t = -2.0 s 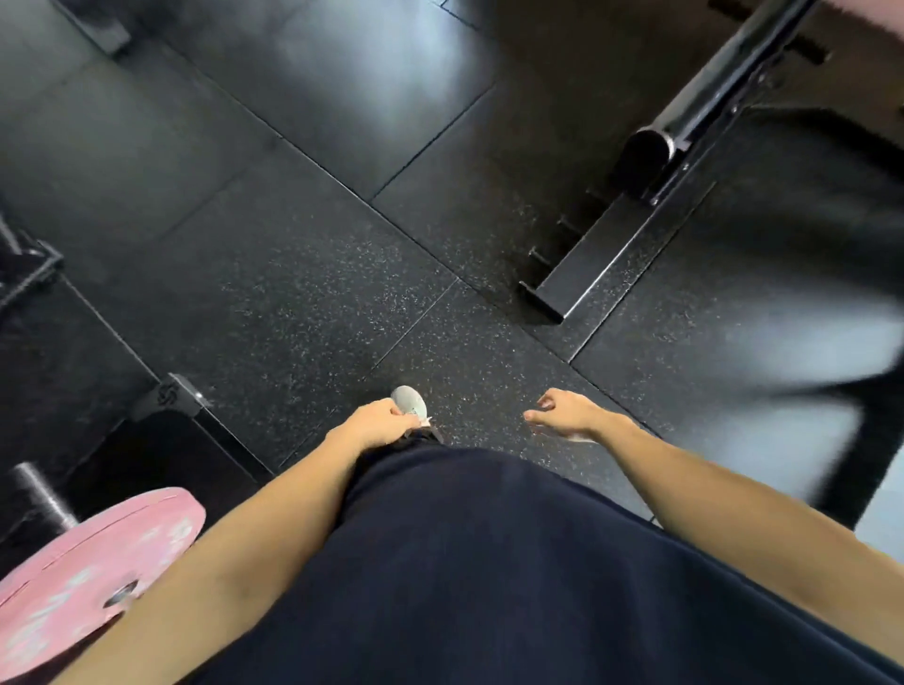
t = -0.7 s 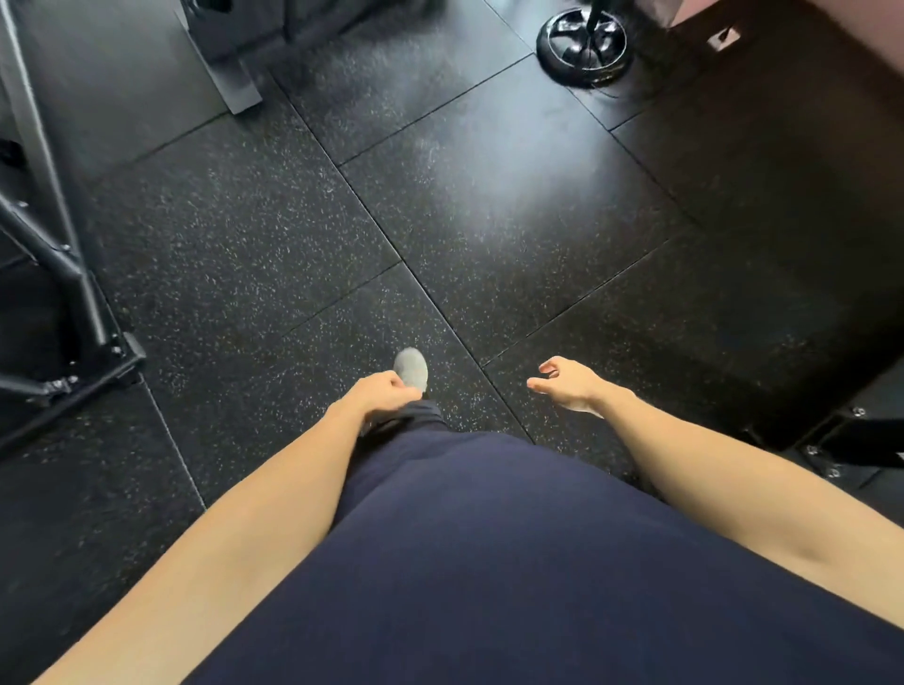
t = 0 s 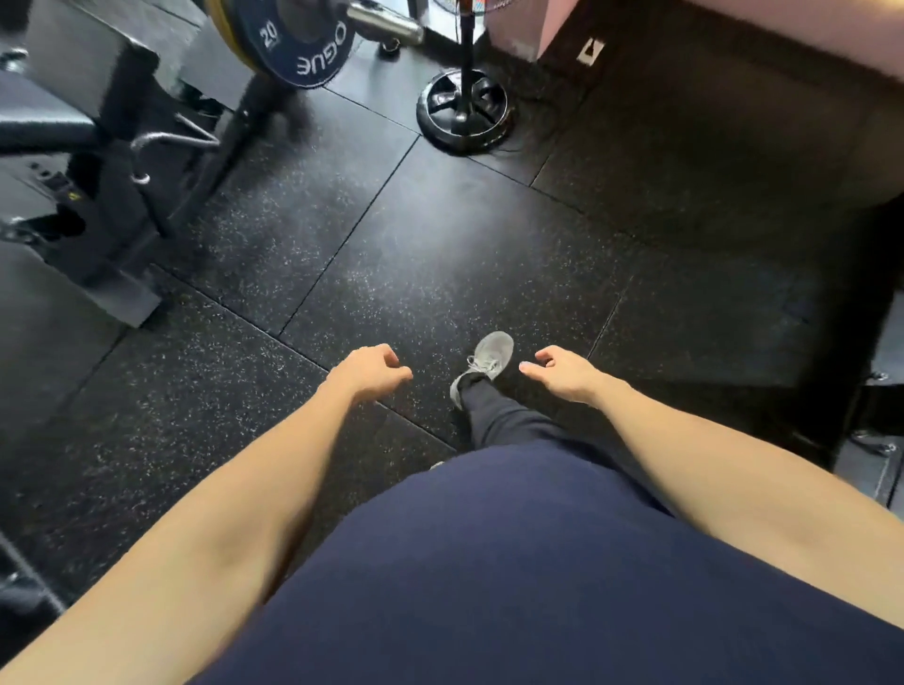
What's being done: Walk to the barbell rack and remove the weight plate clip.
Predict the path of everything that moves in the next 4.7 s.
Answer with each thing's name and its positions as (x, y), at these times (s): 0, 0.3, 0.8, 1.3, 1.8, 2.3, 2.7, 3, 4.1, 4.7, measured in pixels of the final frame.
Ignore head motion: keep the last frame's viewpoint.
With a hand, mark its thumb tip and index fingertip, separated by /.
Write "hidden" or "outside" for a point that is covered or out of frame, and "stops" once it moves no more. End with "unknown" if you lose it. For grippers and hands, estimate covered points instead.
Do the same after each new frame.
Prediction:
left hand: (413, 363)/(399, 359) (447, 221)/(434, 222) (576, 114)/(568, 114) (704, 100)/(712, 112) (897, 76)/outside outside unknown
right hand: (519, 357)/(536, 350) (540, 225)/(556, 226) (648, 161)/(674, 178) (719, 167)/(726, 208) (866, 150)/(880, 198) outside unknown

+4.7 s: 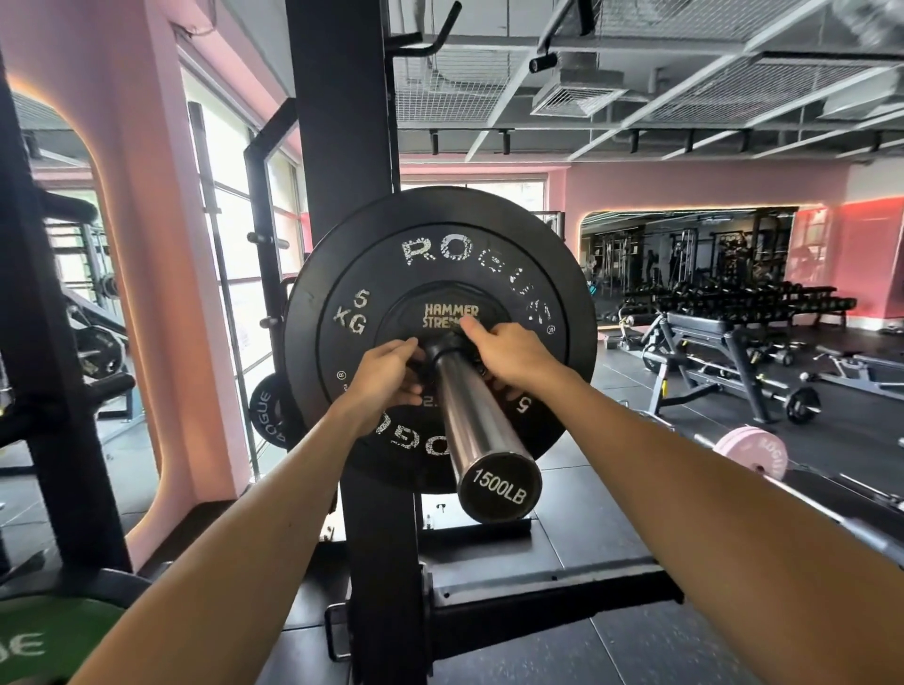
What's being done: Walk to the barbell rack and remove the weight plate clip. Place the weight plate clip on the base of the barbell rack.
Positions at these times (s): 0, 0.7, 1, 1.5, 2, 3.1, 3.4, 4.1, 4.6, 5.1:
black barbell collar clip: (446, 353) (450, 352) (452, 353) (453, 353) (456, 352) (456, 352) (458, 364) (483, 441) (610, 579) (823, 514)
left hand: (415, 339)/(425, 360) (455, 326)/(438, 347) (458, 330)/(436, 344) (457, 331)/(435, 343) (460, 329)/(436, 340) (444, 344)/(438, 370) (438, 350)/(438, 372) (464, 412)/(478, 454) (666, 614)/(658, 598) outside/(816, 493)
right hand: (460, 317)/(479, 361) (457, 320)/(479, 331) (466, 321)/(479, 337) (470, 321)/(487, 337) (471, 326)/(480, 354) (484, 311)/(492, 343) (496, 336)/(498, 359) (553, 402)/(554, 439) (681, 504)/(676, 546) outside

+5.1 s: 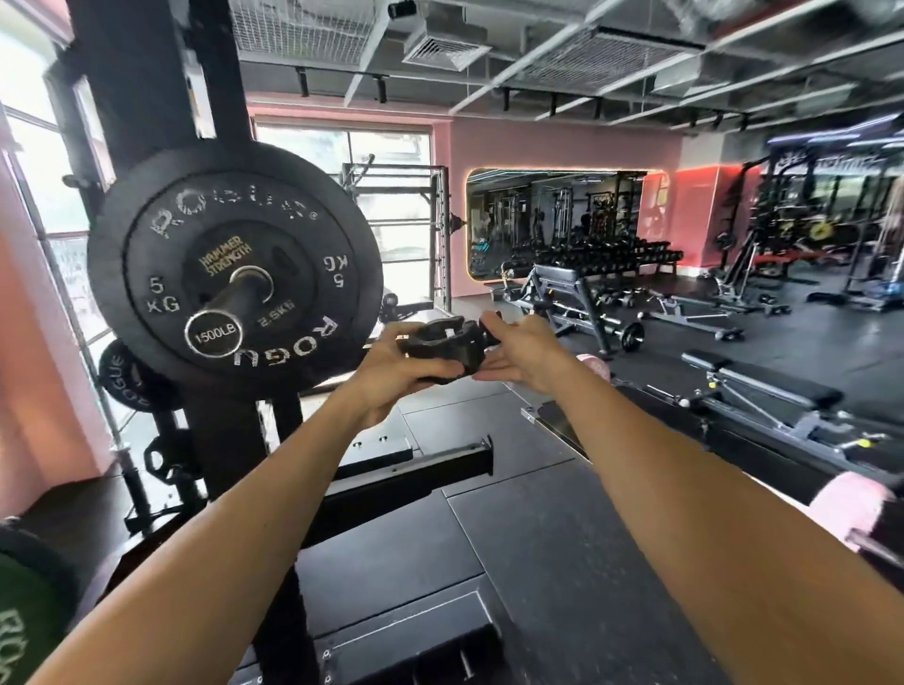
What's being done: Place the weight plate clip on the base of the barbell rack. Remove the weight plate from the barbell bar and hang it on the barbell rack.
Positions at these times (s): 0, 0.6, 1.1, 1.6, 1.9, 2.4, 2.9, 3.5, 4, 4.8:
black barbell collar clip: (445, 347) (473, 354) (455, 392) (455, 436) (455, 450) stops
left hand: (465, 378)/(435, 334) (479, 385)/(461, 340) (457, 407)/(446, 380) (454, 447)/(448, 423) (453, 460)/(447, 435) (453, 441)/(442, 422) (449, 442)/(427, 416) (335, 424)/(303, 383) (150, 359)/(135, 337) (208, 297)/(173, 292)
right hand: (480, 318)/(488, 342) (493, 335)/(491, 351) (465, 378)/(466, 388) (465, 427)/(465, 437) (463, 441)/(465, 453) (462, 429)/(472, 422) (460, 435)/(468, 409) (370, 392)/(378, 341) (289, 333)/(312, 299) (292, 268)/(305, 254)

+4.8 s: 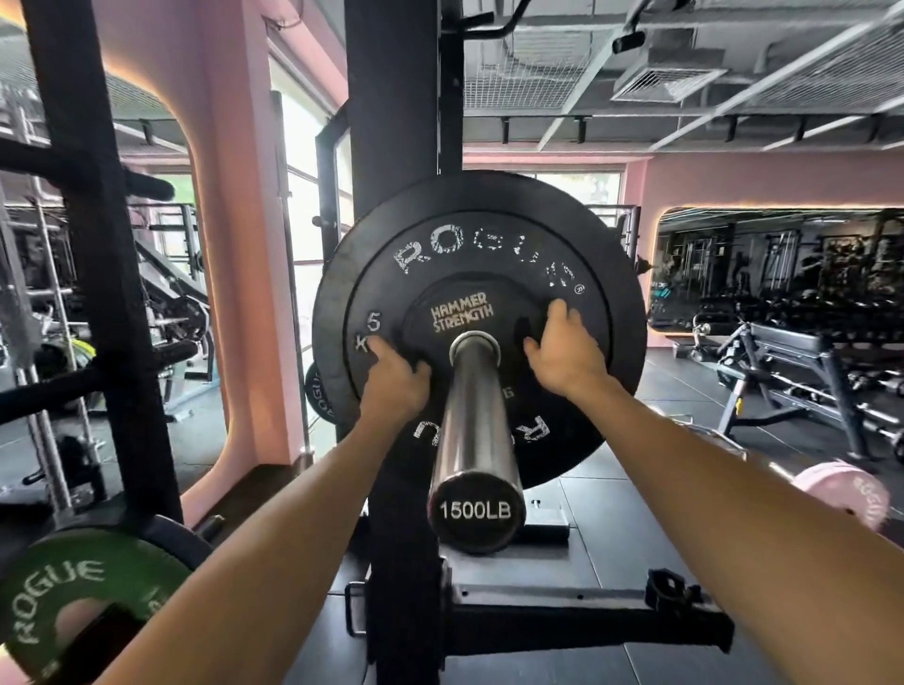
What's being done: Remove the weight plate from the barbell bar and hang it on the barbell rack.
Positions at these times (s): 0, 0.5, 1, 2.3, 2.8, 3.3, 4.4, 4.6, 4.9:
black Hammer Strength 2.5 kg plate: (473, 350) (475, 361) (477, 466) outside outside outside (43, 160) (63, 165) (45, 163)
left hand: (422, 365)/(386, 353) (421, 382)/(389, 359) (355, 470)/(328, 439) unknown
right hand: (528, 340)/(546, 321) (538, 357)/(556, 333) (591, 453)/(629, 414) unknown

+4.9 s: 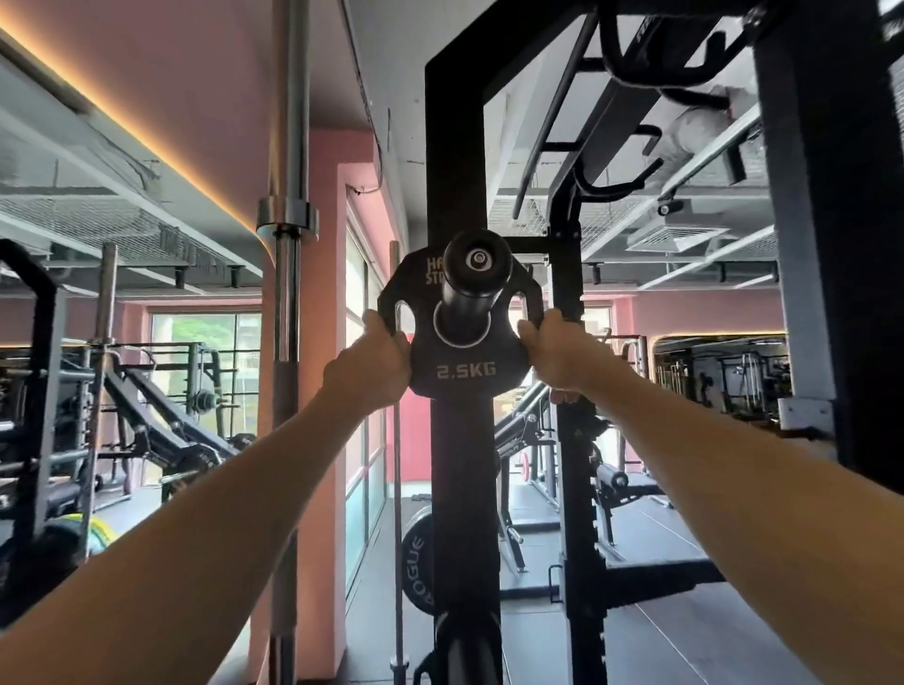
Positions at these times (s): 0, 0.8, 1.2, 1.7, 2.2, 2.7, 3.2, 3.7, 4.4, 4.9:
left hand: (401, 330)/(381, 322) outside/(580, 553) unknown
right hand: (523, 323)/(542, 337) (796, 624)/(741, 487) outside unknown

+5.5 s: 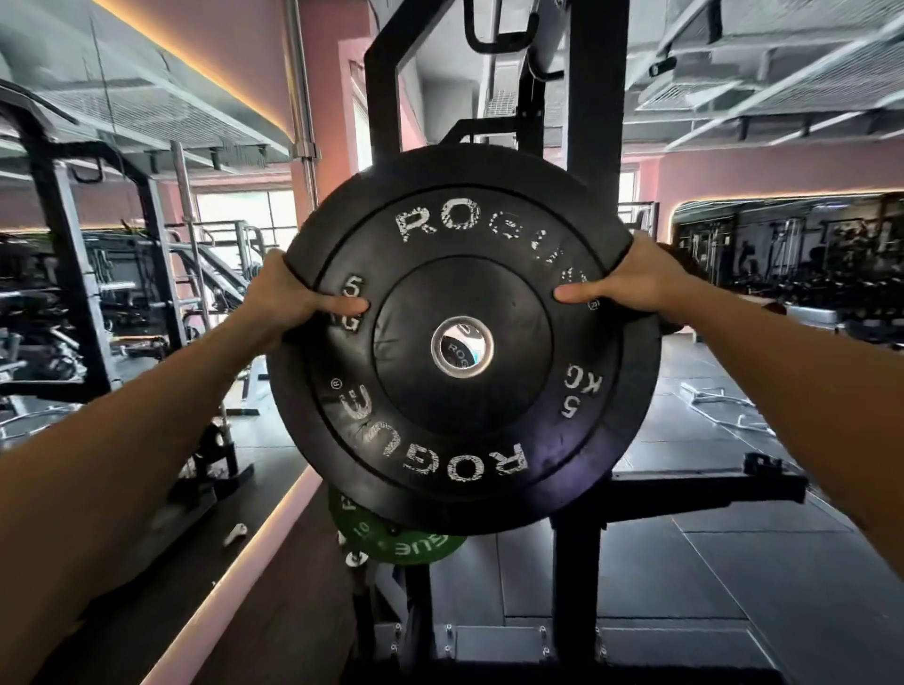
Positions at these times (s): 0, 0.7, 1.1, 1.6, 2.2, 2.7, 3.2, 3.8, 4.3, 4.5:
black Rogue 5 kg bumper plate: (462, 342) (374, 337) (372, 341) (388, 334) (396, 324) (390, 322) (398, 328) stops
left hand: (364, 309)/(339, 278) (305, 315)/(293, 294) (315, 319)/(300, 305) (344, 320)/(324, 306) (357, 317)/(332, 302) (358, 325)/(342, 310) (390, 329)/(375, 320) (442, 344)/(419, 322) (604, 331)/(568, 300) (679, 322)/(641, 295)
right hand: (557, 296)/(583, 260) (429, 301)/(464, 278) (411, 313)/(453, 293) (424, 319)/(460, 298) (430, 314)/(460, 296) (424, 314)/(452, 296) (449, 326)/(463, 300) (501, 345)/(510, 306) (692, 339)/(698, 294) (769, 316)/(774, 283)

